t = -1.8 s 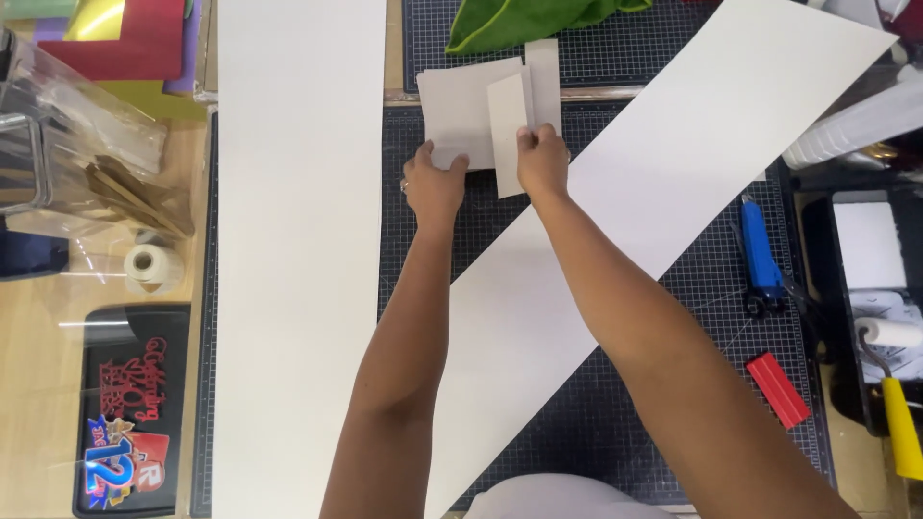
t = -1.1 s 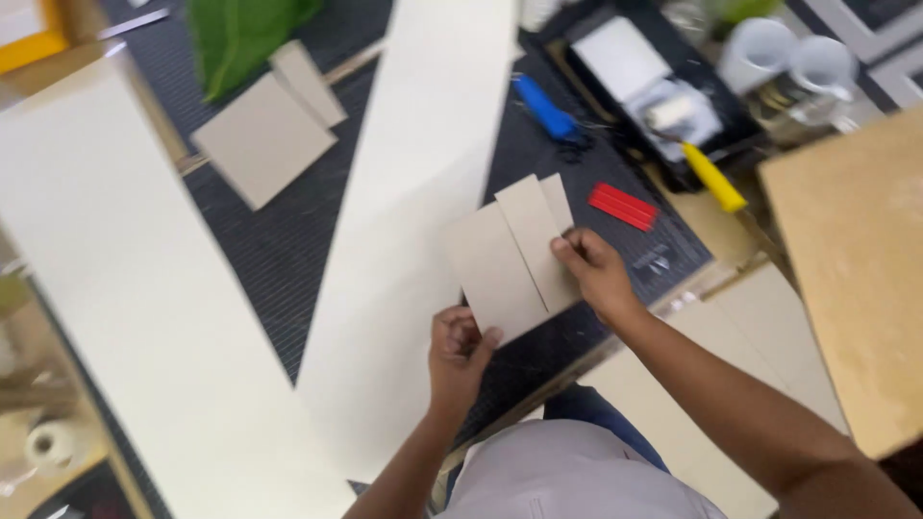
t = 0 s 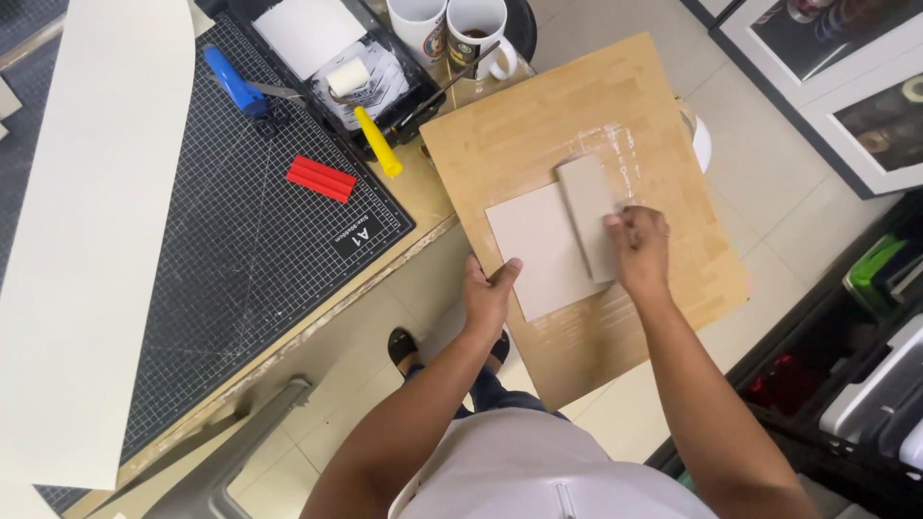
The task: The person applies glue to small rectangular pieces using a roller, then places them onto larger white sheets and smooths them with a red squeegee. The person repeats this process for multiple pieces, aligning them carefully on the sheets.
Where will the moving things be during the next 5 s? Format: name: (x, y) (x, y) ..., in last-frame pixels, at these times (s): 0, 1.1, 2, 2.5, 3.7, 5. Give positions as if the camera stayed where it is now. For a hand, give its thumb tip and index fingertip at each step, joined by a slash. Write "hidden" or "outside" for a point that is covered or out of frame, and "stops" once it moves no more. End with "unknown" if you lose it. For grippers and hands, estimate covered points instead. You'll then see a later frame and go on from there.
narrow gray cardboard strip: (590, 219) (626, 221) stops
glue roller with yellow handle: (363, 118) (363, 118) (363, 118) (361, 101) (335, 55) (373, 54)
left hand: (519, 261)/(485, 249) (600, 250)/(591, 192) (481, 202)/(471, 174) (359, 151)/(334, 140) (348, 154)/(337, 140) (347, 154)/(336, 138)
right hand: (617, 216)/(622, 221) (649, 224)/(647, 221) (532, 180)/(538, 159) (374, 131)/(366, 98) (337, 74)/(337, 64) (376, 60)/(376, 58)

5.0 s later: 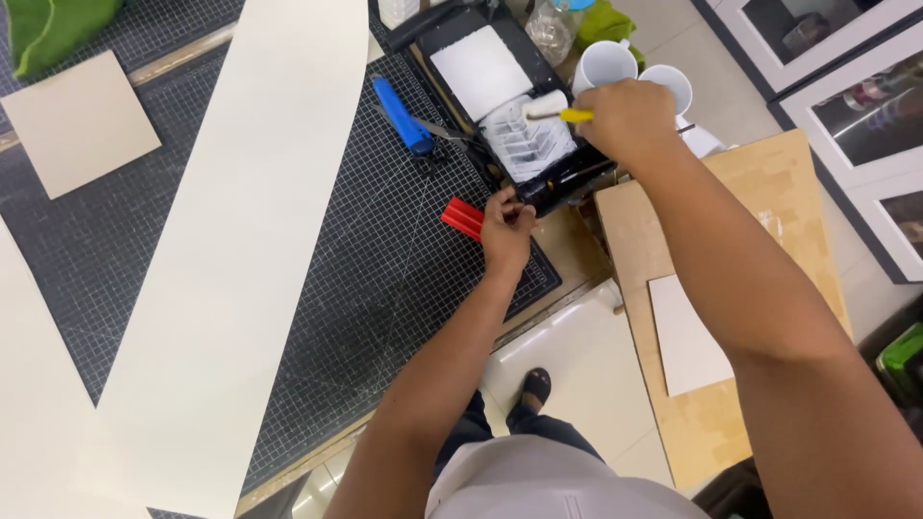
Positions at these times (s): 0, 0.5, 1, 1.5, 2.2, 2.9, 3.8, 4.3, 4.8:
square gray cardboard piece: (698, 334) (698, 334) (698, 334) (698, 308) (678, 306) (709, 323) stops
glue roller with yellow handle: (574, 115) (579, 118) (858, 344) (880, 347) (877, 367) (822, 391) (838, 371) (843, 398) (791, 325)
left hand: (530, 207)/(513, 187) (524, 203)/(504, 188) (692, 386)/(623, 345) (774, 388)/(792, 341) (776, 377)/(782, 332) (721, 394)/(647, 353) (724, 392)/(653, 352) (724, 392)/(653, 352) (716, 390)/(647, 351)
right hand: (594, 127)/(585, 122) (594, 140)/(589, 121) (875, 371)/(880, 342) (871, 383)/(891, 371) (876, 399)/(894, 385) (837, 420)/(839, 398) (858, 399)/(852, 373) (861, 434)/(859, 406) (804, 357)/(807, 332)

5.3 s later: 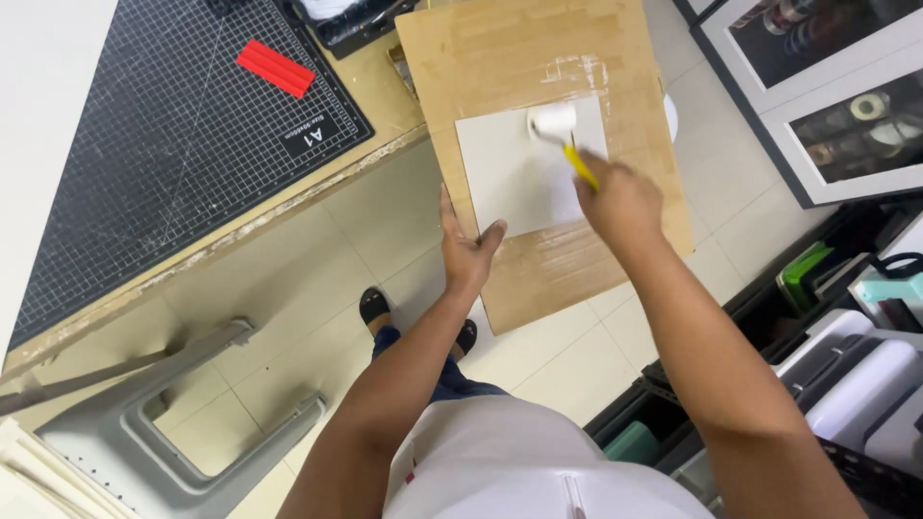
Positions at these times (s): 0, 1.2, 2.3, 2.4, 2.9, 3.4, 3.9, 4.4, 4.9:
glue roller with yellow handle: (571, 153) (548, 252) (498, 165) (494, 169) (496, 222) (500, 244) (520, 256) (532, 186) (578, 212)
left hand: (504, 223)/(435, 184) (501, 249)/(478, 232) (503, 262)/(469, 232) (502, 261)/(468, 231) (504, 263)/(470, 232) (503, 265)/(469, 233) (504, 263)/(467, 228) stops
right hand: (580, 186)/(583, 160) (562, 272)/(562, 246) (509, 198)/(513, 172) (509, 215)/(512, 188) (511, 253)/(514, 223) (513, 270)/(516, 244) (536, 279)/(536, 254) (546, 217)/(550, 191) (589, 240)/(589, 216)

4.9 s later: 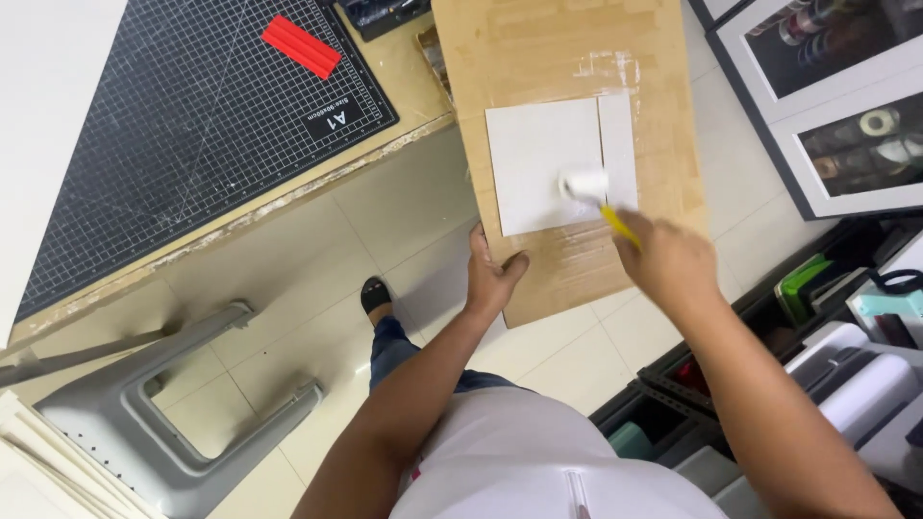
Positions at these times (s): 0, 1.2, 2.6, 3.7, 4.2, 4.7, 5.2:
square gray cardboard piece: (548, 164) (548, 164) (548, 164) (548, 164) (548, 164) (548, 164) (557, 141)
glue roller with yellow handle: (607, 212) (645, 183) (656, 188) outside outside (371, 6) (371, 6)
left hand: (529, 253)/(491, 219) (530, 253)/(492, 217) (516, 243)/(477, 203) (506, 241)/(470, 201) (507, 235)/(468, 194) (520, 208)/(464, 164) (493, 171)/(461, 146)
right hand: (618, 240)/(618, 217) (661, 214)/(661, 190) (691, 191)/(662, 178) outside (359, 17)/outside (626, 183)/(631, 164) (643, 212)/(656, 193)

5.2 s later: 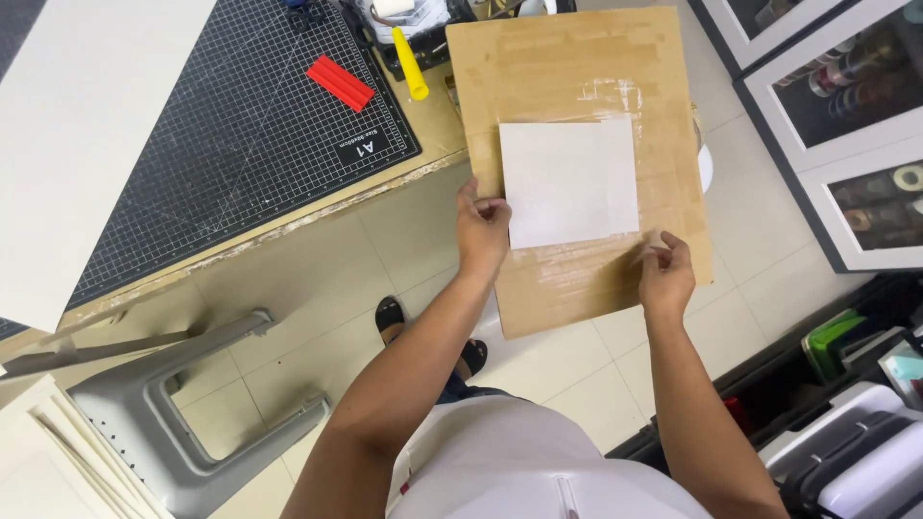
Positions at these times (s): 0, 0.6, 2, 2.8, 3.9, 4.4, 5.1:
square gray cardboard piece: (567, 183) (548, 187) outside outside outside outside outside
left hand: (504, 207)/(475, 182) (495, 212)/(476, 187) outside outside outside outside outside
right hand: (649, 255)/(662, 237) (637, 252)/(648, 230) (60, 155)/(51, 144) (19, 202)/(11, 190) (19, 203)/(7, 194) (32, 202)/(17, 194) (36, 203)/(20, 194)

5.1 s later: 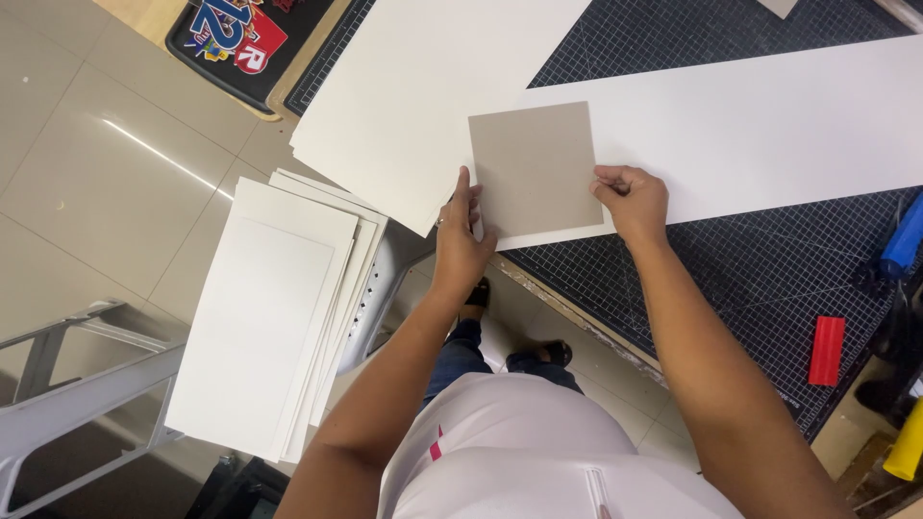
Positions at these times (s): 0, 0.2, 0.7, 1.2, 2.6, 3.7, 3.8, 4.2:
left hand: (485, 232)/(460, 172) (489, 230)/(465, 172) (558, 186)/(573, 151) (586, 167)/(586, 110) outside outside outside outside
right hand: (596, 188)/(596, 171) (595, 188)/(596, 172) (608, 229)/(597, 214) (623, 259)/(625, 225) outside outside outside outside

